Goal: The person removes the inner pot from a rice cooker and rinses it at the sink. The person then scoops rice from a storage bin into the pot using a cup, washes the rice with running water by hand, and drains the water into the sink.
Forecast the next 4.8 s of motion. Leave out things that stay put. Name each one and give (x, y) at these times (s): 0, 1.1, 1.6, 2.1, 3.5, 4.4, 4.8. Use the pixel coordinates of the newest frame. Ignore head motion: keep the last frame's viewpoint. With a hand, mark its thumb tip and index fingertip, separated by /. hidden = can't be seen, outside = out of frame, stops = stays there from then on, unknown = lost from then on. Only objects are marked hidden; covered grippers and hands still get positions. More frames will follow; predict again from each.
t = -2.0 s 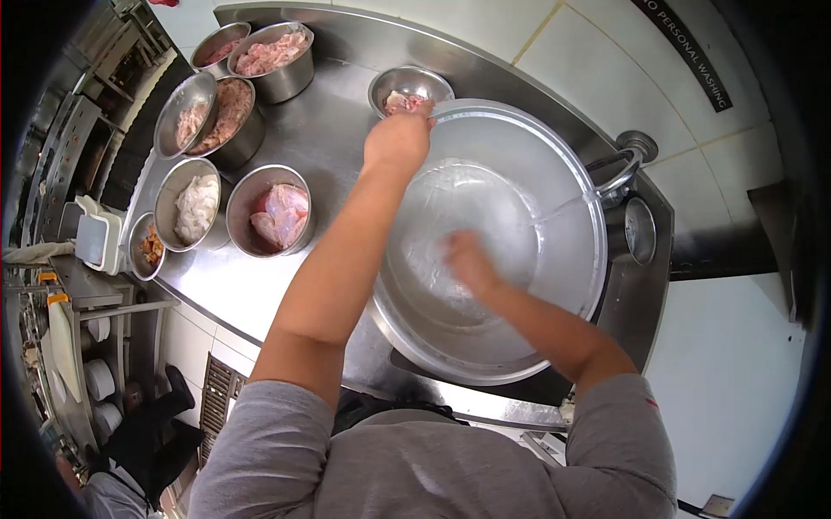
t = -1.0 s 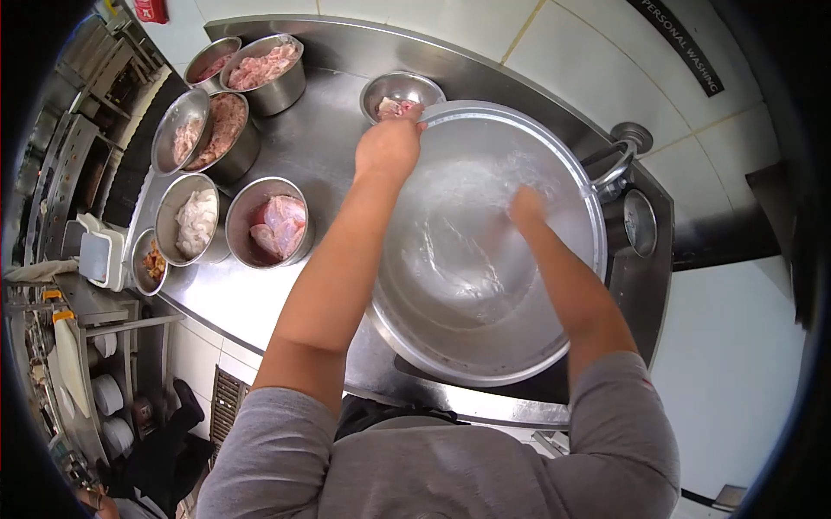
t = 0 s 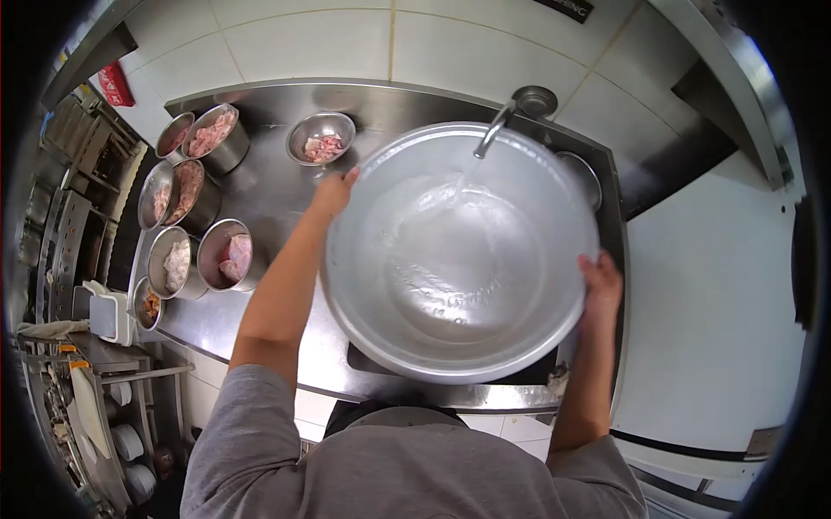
large silver inner pot: (460, 253) (600, 302) (447, 236) (402, 204) (389, 170) (389, 170) hidden
left hand: (358, 171)/(347, 183) (513, 276)/(517, 268) (351, 175)/(353, 155) (327, 139)/(318, 114) (514, 462)/(532, 454) (651, 487)/(656, 484) (674, 455)/(680, 453)
right hand: (578, 258)/(578, 247) (671, 352)/(693, 311) (566, 261)/(566, 252) (503, 235)/(505, 229) (500, 495)/(504, 488) outside/(593, 516) (628, 509)/(628, 506)

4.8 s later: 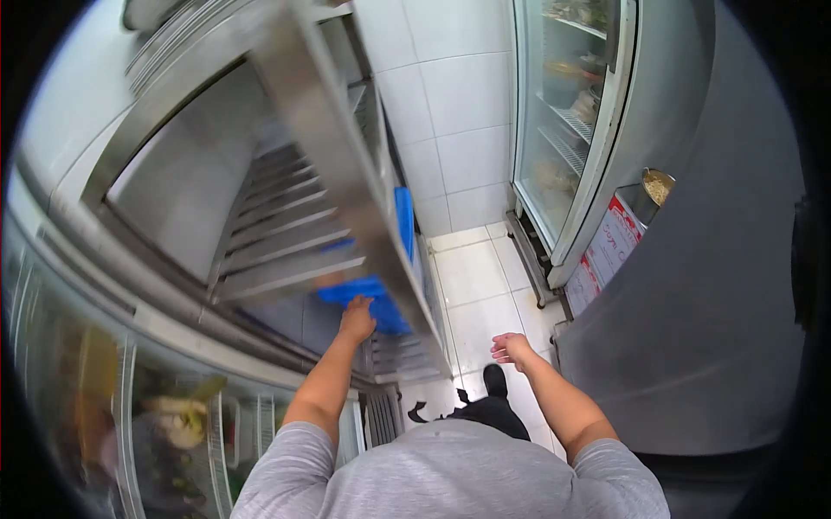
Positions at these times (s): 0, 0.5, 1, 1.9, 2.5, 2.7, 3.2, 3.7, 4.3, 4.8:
blue plastic bin lid: (377, 266) (379, 234) (384, 240) (381, 178) (383, 238) (384, 242) (389, 248) (390, 240) (505, 76) (474, 86)
blue rice storage bin: (383, 311) (383, 311) (383, 311) (383, 311) (410, 314) (413, 318) (417, 315) (416, 318) (401, 264) (409, 258)
left hand: (373, 319)/(370, 299) (377, 306)/(370, 295) (383, 309)/(373, 301) (377, 296)/(367, 291) (375, 294)/(365, 292) (374, 296)/(364, 294) (375, 295)/(365, 295) (376, 295)/(365, 296) (354, 293)/(349, 296) (343, 364)/(346, 363)
right hand: (496, 345)/(493, 342) (406, 271)/(408, 272) (420, 266)/(419, 267) (402, 165)/(398, 166) (415, 203)/(413, 220) (417, 216)/(417, 232) (426, 181)/(430, 191) (413, 178)/(423, 186) (569, 69)/(568, 73) (586, 74)/(570, 79)

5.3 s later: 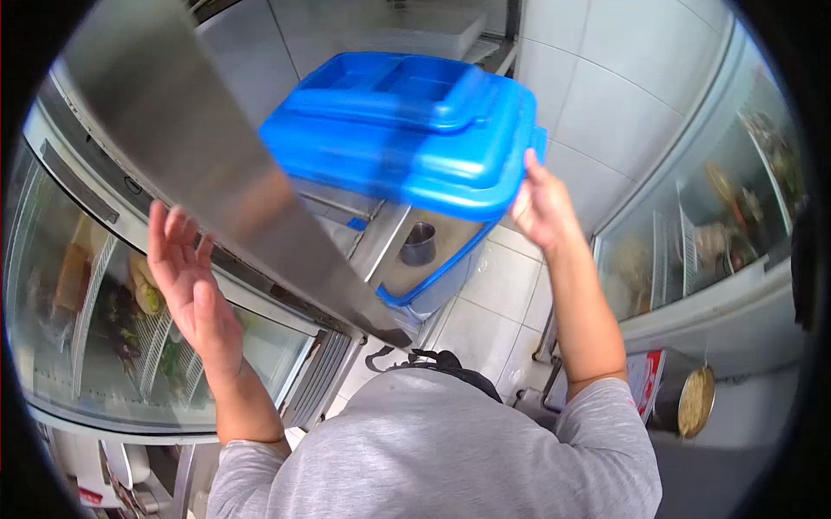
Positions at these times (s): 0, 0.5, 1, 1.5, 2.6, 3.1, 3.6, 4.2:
blue plastic bin lid: (403, 130) (380, 143) stops
steel scooping cup: (418, 244) (418, 244) (417, 250) hidden hidden (457, 224) (462, 328) (209, 482)
left hand: (204, 281)/(164, 216) (229, 275)/(248, 223) (221, 264)/(230, 221) (240, 245)/(255, 208) (237, 250)/(245, 214) (287, 248)/(238, 233) (273, 403)/(222, 347) outside
right hand: (532, 150)/(505, 156) (435, 226)/(437, 240) (411, 234)/(412, 234) (429, 198)/(418, 191) (444, 191)/(435, 197) (480, 217)/(465, 212) (493, 331)/(492, 328) (211, 490)/(208, 475)

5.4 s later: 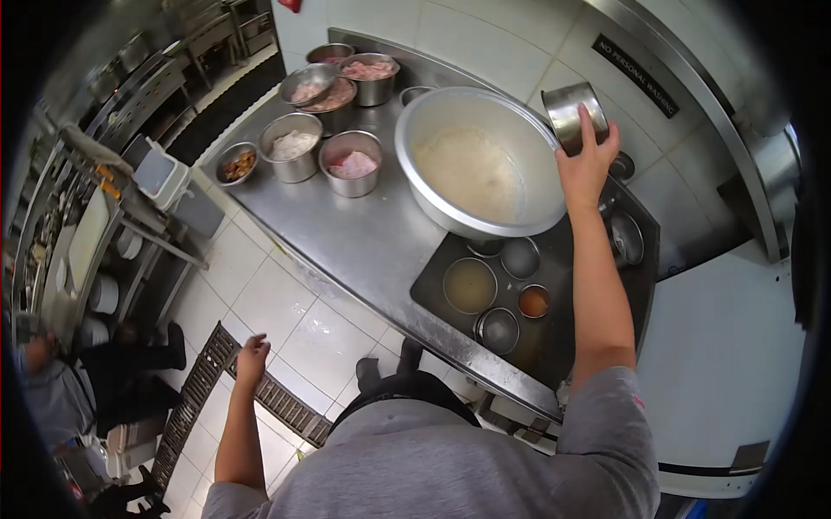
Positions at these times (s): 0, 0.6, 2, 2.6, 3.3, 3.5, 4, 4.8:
steel scooping cup: (574, 117) (594, 254) (611, 285) outside outside outside outside outside
left hand: (269, 347)/(265, 339) (437, 149)/(434, 148) (558, 152)/(551, 148) (517, 298)/(526, 293) (578, 512)/(576, 505) outside/(604, 515) (635, 501)/(631, 498) (623, 505)/(616, 505)
right hand: (568, 151)/(581, 110) (600, 276)/(599, 273) (614, 311)/(614, 310) outside outside outside outside outside

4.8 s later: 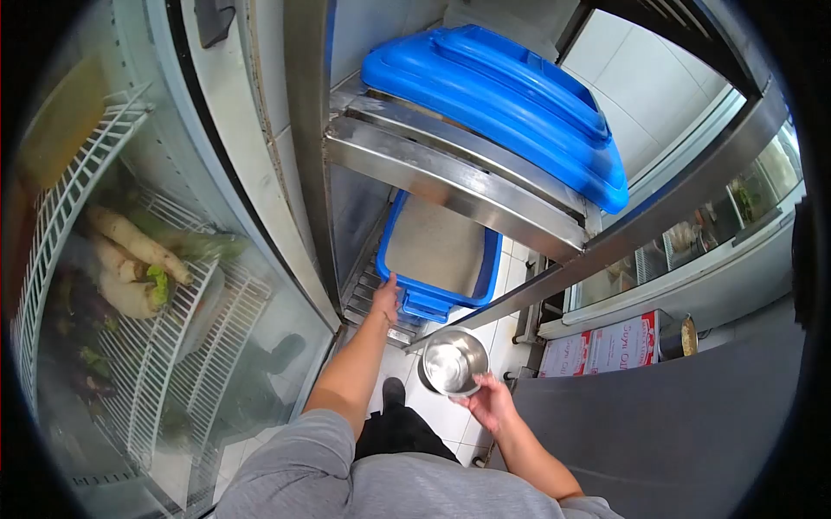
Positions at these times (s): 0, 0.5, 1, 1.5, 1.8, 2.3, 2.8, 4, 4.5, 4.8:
blue rice storage bin: (439, 256) (411, 255) stops
steel scooping cup: (453, 362) (446, 220) (402, 269) (436, 236) (397, 324) outside hidden (395, 268) (416, 275) (398, 264)
left hand: (395, 271)/(398, 280) (365, 284)/(363, 287) (339, 462)/(334, 459) outside outside outside outside outside outside outside/(341, 513)
right hand: (476, 377)/(472, 361) (439, 241)/(444, 212) (413, 267)/(411, 262) (446, 254)/(439, 238) (430, 348)/(409, 319) outside unknown

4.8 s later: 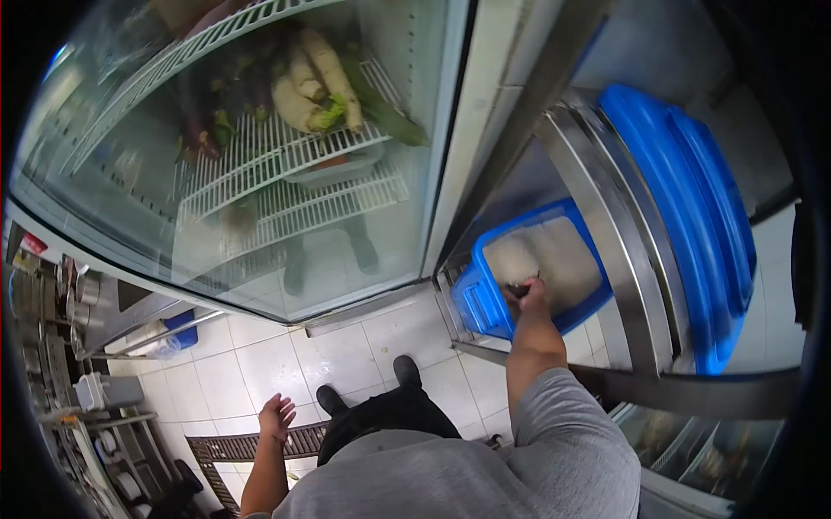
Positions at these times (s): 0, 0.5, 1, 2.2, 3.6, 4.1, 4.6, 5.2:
steel scooping cup: (515, 270) (549, 266) (200, 380) (78, 292) (523, 268) (524, 277) (171, 379) (43, 219)
left hand: (275, 400)/(280, 395) (238, 407)/(245, 404) (218, 473)/(223, 474) (196, 448)/(202, 448) (304, 424)/(304, 422) (280, 462)/(277, 456) (238, 480)/(243, 482) (238, 499)/(244, 501)
right hand: (525, 279)/(522, 276) (546, 294)/(552, 276) (206, 401)/(211, 371) (83, 291)/(86, 276) (533, 280)/(532, 277) (522, 307)/(527, 282) (178, 393)/(179, 370) (49, 222)/(40, 212)

